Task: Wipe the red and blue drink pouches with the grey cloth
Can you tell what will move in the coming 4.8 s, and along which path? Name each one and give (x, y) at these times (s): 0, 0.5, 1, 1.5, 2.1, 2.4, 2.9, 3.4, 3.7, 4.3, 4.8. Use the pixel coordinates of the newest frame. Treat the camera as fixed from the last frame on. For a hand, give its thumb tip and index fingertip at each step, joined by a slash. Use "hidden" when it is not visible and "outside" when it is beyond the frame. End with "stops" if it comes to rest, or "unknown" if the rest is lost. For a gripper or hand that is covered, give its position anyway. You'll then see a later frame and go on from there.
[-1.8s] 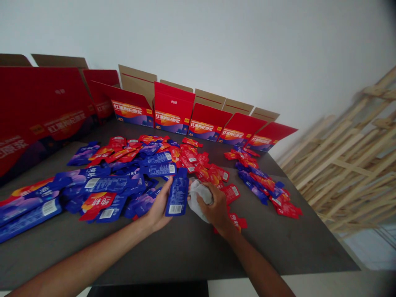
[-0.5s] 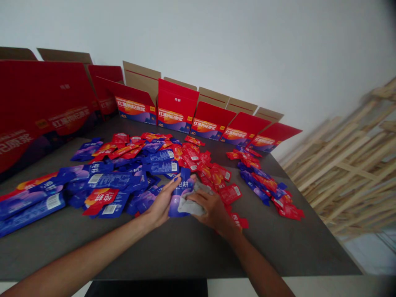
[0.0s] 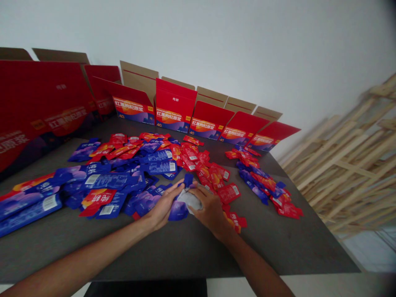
grey cloth: (191, 200) (185, 208) (192, 199) (189, 200) (189, 205) (190, 200) (193, 197) (193, 197) (187, 206) (191, 200) (187, 206)
blue drink pouch: (180, 202) (177, 194) (181, 203) (180, 202) (180, 198) (180, 202) (180, 202) (180, 201) (179, 196) (179, 200) (178, 194)
left hand: (187, 186)/(190, 180) (180, 178)/(186, 173) (186, 188)/(189, 180) (186, 186)/(189, 180) (184, 184)/(189, 179) (185, 186)/(189, 180) (184, 184)/(188, 179) (183, 184)/(188, 179) (181, 182)/(187, 177) (182, 184)/(187, 179) (177, 180)/(181, 174)
right hand: (189, 204)/(185, 192) (180, 224)/(172, 210) (189, 205)/(186, 192) (187, 207)/(183, 194) (184, 213)/(180, 199) (187, 209)/(184, 195) (190, 204)/(188, 189) (190, 204)/(189, 188) (183, 217)/(178, 203) (187, 207)/(185, 192) (181, 221)/(175, 205)

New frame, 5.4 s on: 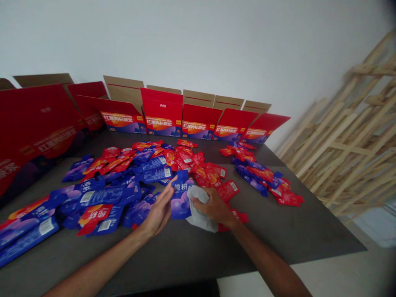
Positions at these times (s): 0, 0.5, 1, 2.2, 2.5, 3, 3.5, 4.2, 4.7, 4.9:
grey cloth: (200, 209) (239, 156) hidden (206, 188) (197, 197) (188, 201) (190, 197) stops
blue drink pouch: (181, 196) (238, 140) hidden hidden hidden hidden hidden hidden hidden hidden
blue drink pouch: (157, 174) (157, 174) (157, 174) (156, 169) (170, 197) (178, 205) (183, 214) stops
left hand: (174, 186)/(180, 176) (178, 191)/(187, 179) (183, 195)/(188, 186) (158, 173)/(154, 178) (165, 180)/(171, 180) (178, 192)/(186, 192) (182, 194)/(183, 198) (180, 193)/(183, 197) (180, 190)/(187, 189) (179, 190)/(184, 188)
right hand: (193, 199)/(196, 204) (244, 143)/(241, 145) unknown

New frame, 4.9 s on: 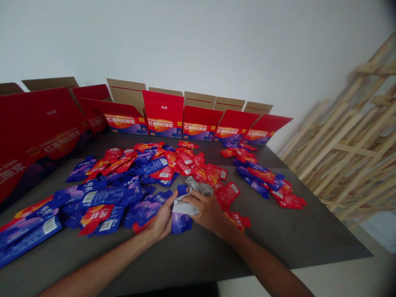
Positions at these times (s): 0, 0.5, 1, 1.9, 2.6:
grey cloth: (190, 199) (189, 201) (179, 222) (181, 213) (181, 215)
blue drink pouch: (181, 214) (167, 213) (166, 212) (169, 217) (169, 217)
left hand: (179, 191)/(184, 189) (174, 188)/(172, 194) (175, 194)/(171, 194) (178, 195)/(176, 198) (177, 194)/(177, 197)
right hand: (186, 211)/(181, 199) (187, 211)/(184, 201) (174, 243)/(165, 233) (175, 227)/(171, 214) (176, 231)/(170, 216)

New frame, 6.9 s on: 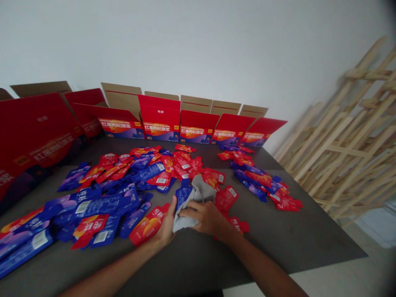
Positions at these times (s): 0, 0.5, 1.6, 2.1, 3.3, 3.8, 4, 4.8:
grey cloth: (192, 204) (195, 201) (197, 196) (194, 205) (193, 208) (197, 197) (192, 210) (193, 210)
blue drink pouch: (183, 200) (184, 200) (187, 208) (184, 200) (183, 201) (187, 211) (184, 202) (186, 202)
left hand: (178, 198)/(187, 209) (180, 197)/(193, 202) (183, 199)/(195, 199) (179, 196)/(193, 199) (182, 198)/(188, 200) (185, 202)/(193, 200) (181, 198)/(191, 205) (182, 199)/(191, 203)
right hand: (186, 224)/(179, 213) (190, 220)/(182, 208) (195, 207)/(190, 196) (189, 222)/(182, 211) (190, 225)/(184, 213) (195, 208)/(190, 196) (188, 226)/(180, 215) (190, 221)/(183, 210)

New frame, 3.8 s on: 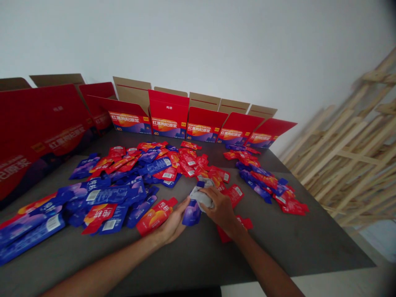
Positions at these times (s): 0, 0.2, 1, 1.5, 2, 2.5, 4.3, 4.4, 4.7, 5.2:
grey cloth: (202, 194) (196, 206) (198, 206) (198, 205) (202, 196) (205, 191) (234, 163) (231, 169) (219, 188) (210, 190)
blue drink pouch: (192, 206) (189, 197) (191, 197) (189, 197) (191, 205) (190, 202) hidden hidden hidden hidden
red drink pouch: (155, 217) (155, 217) (155, 217) (155, 217) (155, 217) (155, 217) (155, 217) (155, 217) (165, 210) (182, 196)
left hand: (191, 197)/(199, 196) (187, 194)/(196, 201) (188, 194)/(196, 199) (187, 192)/(197, 196) (189, 195)/(200, 194) (187, 194)/(197, 192) (197, 213)/(207, 209) (185, 209)/(184, 197) (170, 218)/(170, 203) (180, 204)/(181, 187)
right hand: (199, 204)/(196, 192) (192, 222)/(185, 210) (194, 217)/(188, 206) (194, 219)/(186, 207) (199, 205)/(195, 193) (201, 196)/(204, 180) (237, 152)/(235, 155) unknown

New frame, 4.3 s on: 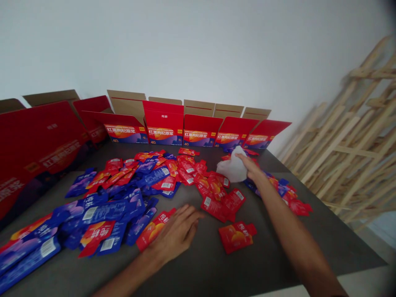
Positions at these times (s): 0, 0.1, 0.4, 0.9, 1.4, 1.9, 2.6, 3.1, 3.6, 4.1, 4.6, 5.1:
grey cloth: (233, 167) (230, 173) (220, 194) (209, 198) (193, 212) (198, 204) (199, 202) (189, 221) (201, 199) (194, 214) (197, 204) (210, 196)
red drink pouch: (154, 229) (154, 229) (165, 224) (181, 210) (185, 212) (189, 222) (189, 226) (181, 217) (188, 225) (183, 216) (187, 226) (183, 232)
left hand: (199, 223)/(209, 217) (186, 220)/(185, 207) (171, 230)/(171, 213) (181, 216)/(181, 197) (181, 203)/(188, 212) (183, 205)/(189, 206) (184, 205)/(191, 206) (178, 200)/(189, 206) (187, 207)/(194, 209) (182, 204)/(192, 206) (184, 205)/(193, 207) (187, 211)/(193, 204)

